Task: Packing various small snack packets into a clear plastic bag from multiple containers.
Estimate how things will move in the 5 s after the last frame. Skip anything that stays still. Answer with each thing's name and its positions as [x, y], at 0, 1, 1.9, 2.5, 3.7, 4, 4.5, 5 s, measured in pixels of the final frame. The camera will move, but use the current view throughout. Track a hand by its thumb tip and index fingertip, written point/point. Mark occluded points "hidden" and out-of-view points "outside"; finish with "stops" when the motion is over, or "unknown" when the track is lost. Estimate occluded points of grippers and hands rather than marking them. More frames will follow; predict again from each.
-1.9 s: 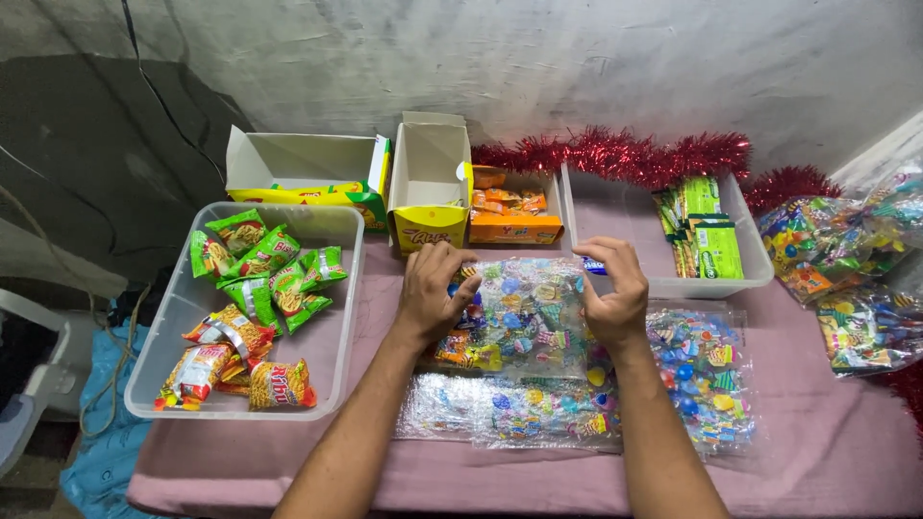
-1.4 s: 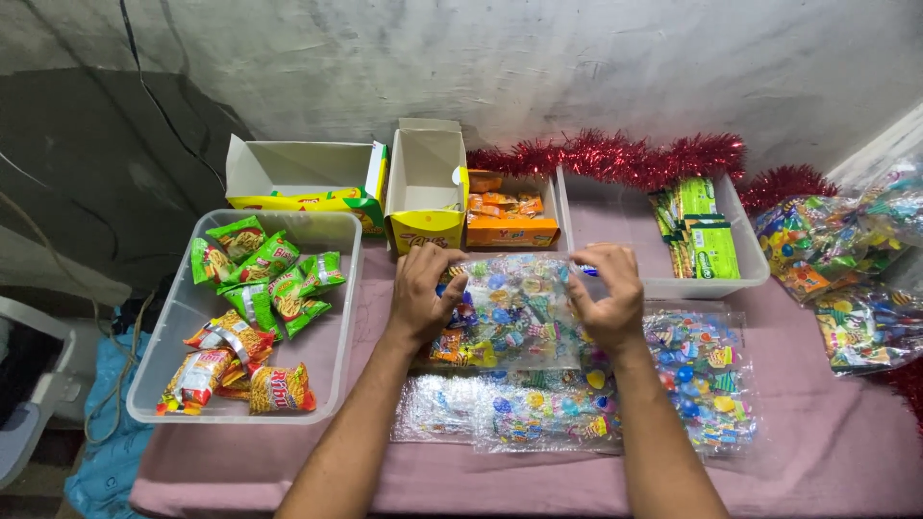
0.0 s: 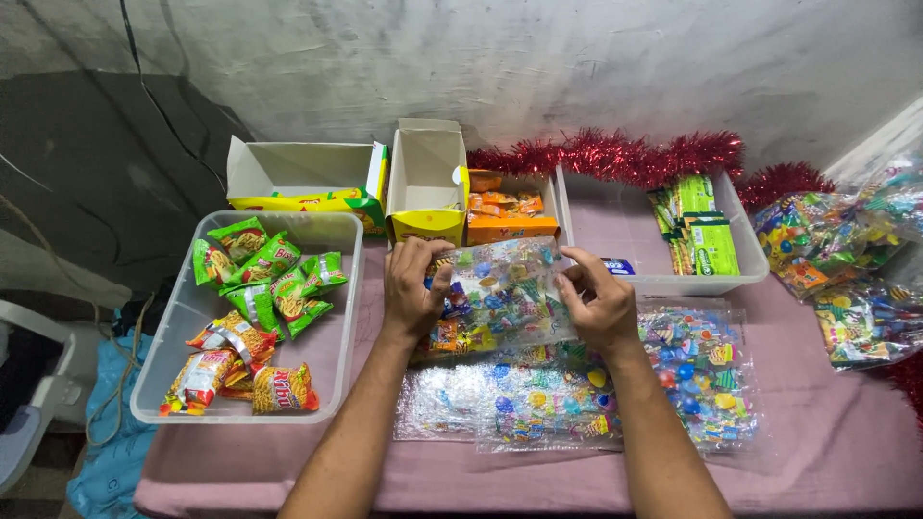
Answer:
left hand: [450, 268]/[452, 250] [446, 263]/[445, 254] [459, 270]/[446, 265] [473, 279]/[457, 270] [472, 281]/[458, 270] [478, 278]/[464, 261] [474, 273]/[468, 265] [473, 270]/[465, 265]
right hand: [560, 279]/[564, 252] [567, 296]/[565, 261] [566, 286]/[566, 304] [581, 256]/[572, 227] [578, 253]/[573, 225] [578, 268]/[568, 251] [576, 274]/[571, 267] [581, 310]/[573, 269]

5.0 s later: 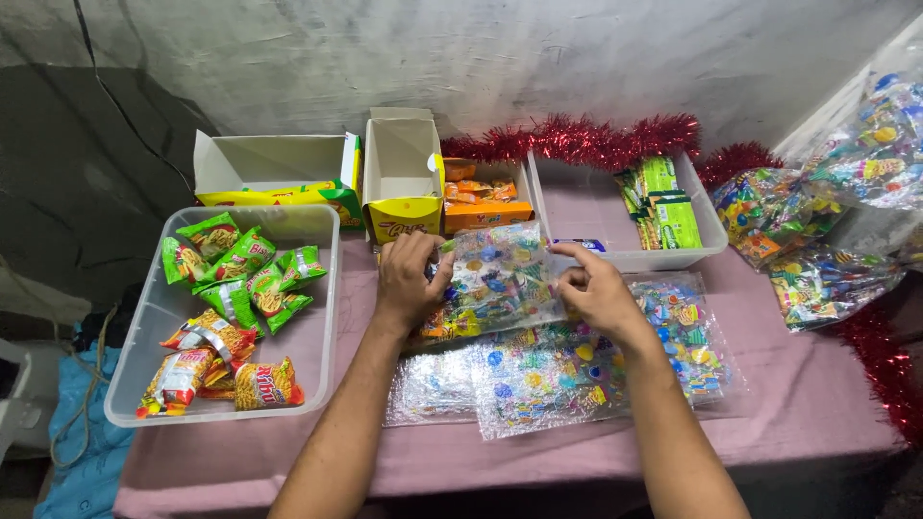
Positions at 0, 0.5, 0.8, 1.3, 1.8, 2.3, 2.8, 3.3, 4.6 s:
left hand: [452, 255]/[444, 251] [449, 254]/[441, 252] [451, 256]/[441, 252] [450, 256]/[441, 252] [454, 258]/[445, 254] [464, 268]/[455, 256] [469, 274]/[458, 260] [468, 275]/[460, 259] [458, 264]/[451, 252]
right hand: [558, 288]/[549, 249] [565, 288]/[568, 247] [559, 327]/[564, 304] [558, 321]/[568, 314] [558, 295]/[566, 306] [552, 259]/[551, 270] [568, 244]/[547, 235] [562, 239]/[560, 233] [561, 286]/[563, 281]

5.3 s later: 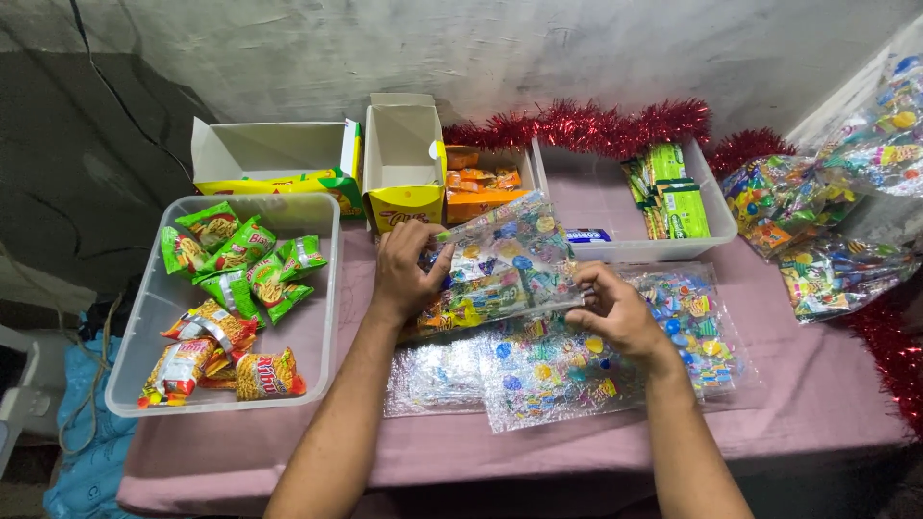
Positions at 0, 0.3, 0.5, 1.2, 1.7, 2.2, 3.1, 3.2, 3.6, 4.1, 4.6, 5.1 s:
clear balloon-print plastic bag with snacks: [487, 272] [485, 272] [488, 275] [495, 277] [498, 284] [497, 289] [497, 281] [497, 277] [492, 275] stops
left hand: [453, 249]/[446, 237] [453, 248]/[446, 237] [456, 251]/[448, 239] [462, 259]/[456, 243] [465, 265]/[460, 247] [467, 267]/[460, 249] [459, 261]/[454, 244] [458, 258]/[453, 242] [458, 255]/[450, 241] [453, 251]/[447, 237] stops
right hand: [565, 321]/[573, 294] [574, 304]/[571, 306] [574, 305]/[579, 301] [586, 248]/[570, 270] [573, 223]/[565, 248] [571, 231]/[557, 226] [576, 221]/[569, 203] [572, 226]/[563, 211] [579, 260]/[568, 245] [570, 279]/[567, 271] [593, 279]/[591, 256] [583, 309]/[589, 310]

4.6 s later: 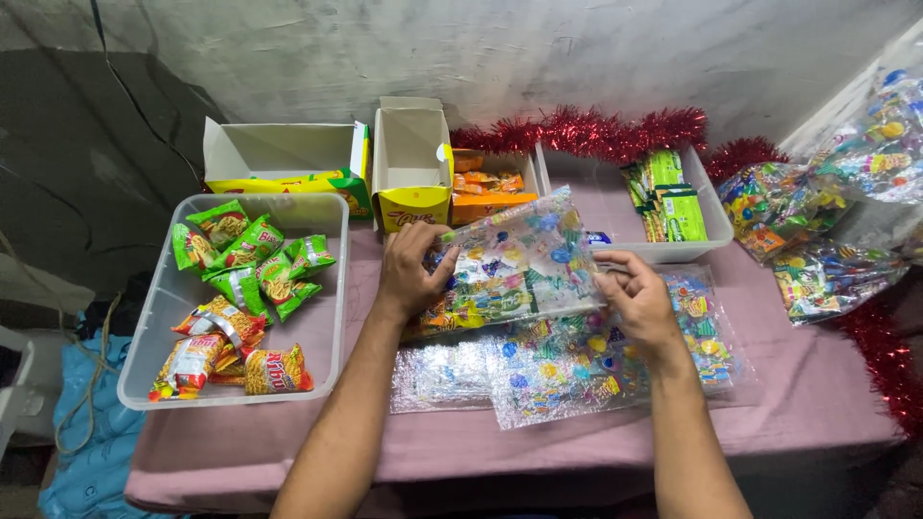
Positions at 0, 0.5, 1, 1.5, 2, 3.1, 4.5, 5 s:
left hand: [459, 250]/[452, 237] [458, 250]/[452, 236] [462, 251]/[455, 237] [475, 266]/[472, 241] [471, 251]/[474, 254] [471, 252]/[472, 253] [459, 246]/[463, 242] [458, 245]/[462, 240]
right hand: [596, 278]/[593, 256] [586, 308]/[592, 309] [601, 276]/[591, 298] [573, 234]/[588, 258] [586, 239]/[586, 199] [582, 237]/[580, 218] [594, 272]/[588, 251] [597, 281]/[595, 261]

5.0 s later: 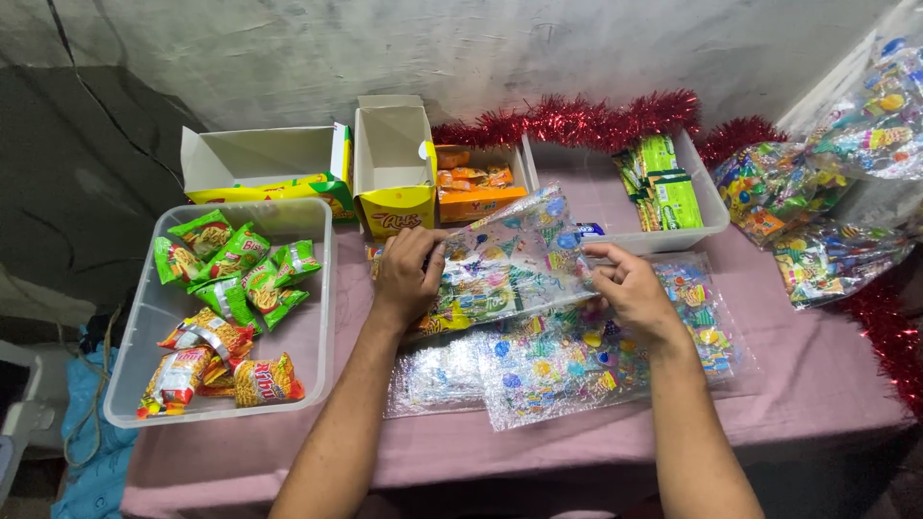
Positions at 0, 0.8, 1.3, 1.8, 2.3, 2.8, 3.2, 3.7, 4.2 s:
left hand: [443, 245]/[448, 240] [443, 244]/[449, 241] [456, 254]/[453, 246] [460, 262]/[454, 248] stops
right hand: [589, 275]/[587, 254] [599, 274]/[593, 277] [596, 229]/[593, 244] [588, 193]/[569, 207] [579, 214]/[560, 201] [583, 208]/[559, 190] [580, 207]/[570, 184] [600, 199]/[573, 193] [585, 194]/[588, 178]

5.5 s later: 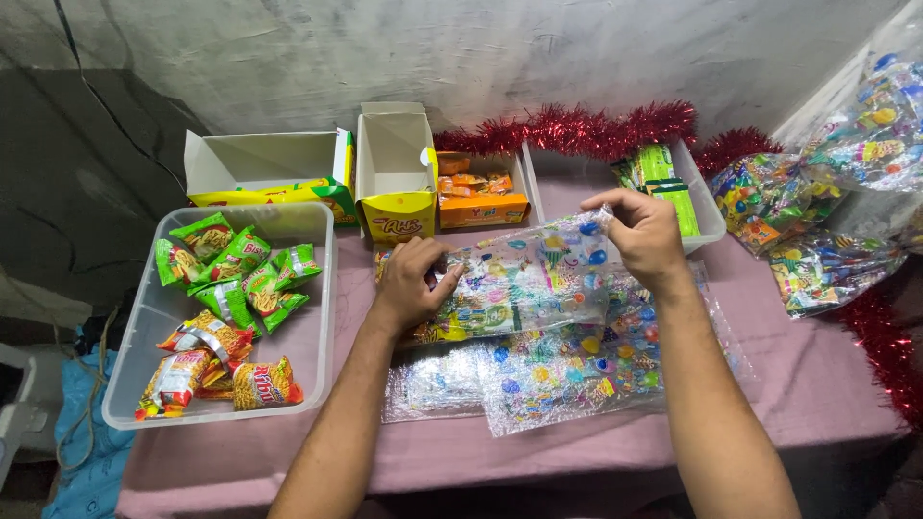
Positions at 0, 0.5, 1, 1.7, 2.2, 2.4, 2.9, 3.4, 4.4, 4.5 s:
right hand: [603, 223]/[583, 204] [603, 214]/[590, 205] [599, 218]/[613, 195] [600, 221]/[602, 220] [590, 265]/[596, 269] [582, 283]/[584, 284] [605, 274]/[607, 264] [618, 275]/[618, 261] [622, 301]/[625, 293] [640, 296]/[627, 290]

